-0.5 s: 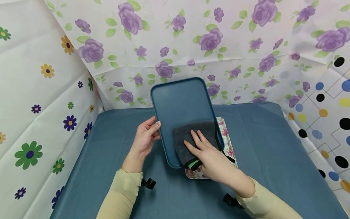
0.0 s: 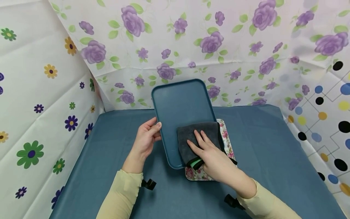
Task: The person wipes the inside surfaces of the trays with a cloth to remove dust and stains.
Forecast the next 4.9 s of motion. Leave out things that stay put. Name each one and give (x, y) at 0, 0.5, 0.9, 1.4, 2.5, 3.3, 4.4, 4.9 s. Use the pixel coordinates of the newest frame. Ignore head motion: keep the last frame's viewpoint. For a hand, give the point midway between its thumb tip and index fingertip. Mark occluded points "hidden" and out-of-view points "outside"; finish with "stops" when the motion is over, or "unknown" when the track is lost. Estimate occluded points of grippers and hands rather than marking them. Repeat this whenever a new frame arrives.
dark blue plastic tray: (187, 122) (187, 122) (189, 121) (187, 120) (185, 120) (185, 118) (181, 118) (181, 117)
dark gray cloth with green trim: (200, 144) (200, 144) (191, 149) (189, 149) (199, 149) (190, 152) (207, 147) (204, 149)
right hand: (194, 148) (193, 148) (187, 155) (186, 157) (194, 154) (187, 160) (201, 152) (198, 154)

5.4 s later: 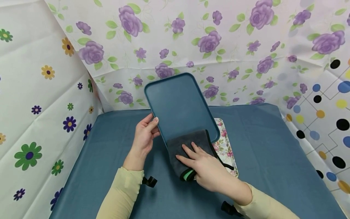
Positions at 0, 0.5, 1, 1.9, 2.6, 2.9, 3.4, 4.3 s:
dark blue plastic tray: (182, 115) (180, 114) (178, 116) (171, 125) (151, 146) (149, 147) stops
dark gray cloth with green trim: (191, 153) (193, 152) (205, 147) (211, 141) (247, 133) (247, 134) (246, 134) hidden
left hand: (157, 115) (156, 115) (154, 116) (146, 122) (128, 136) stops
right hand: (186, 160) (190, 160) (203, 153) (216, 137) (251, 129) stops

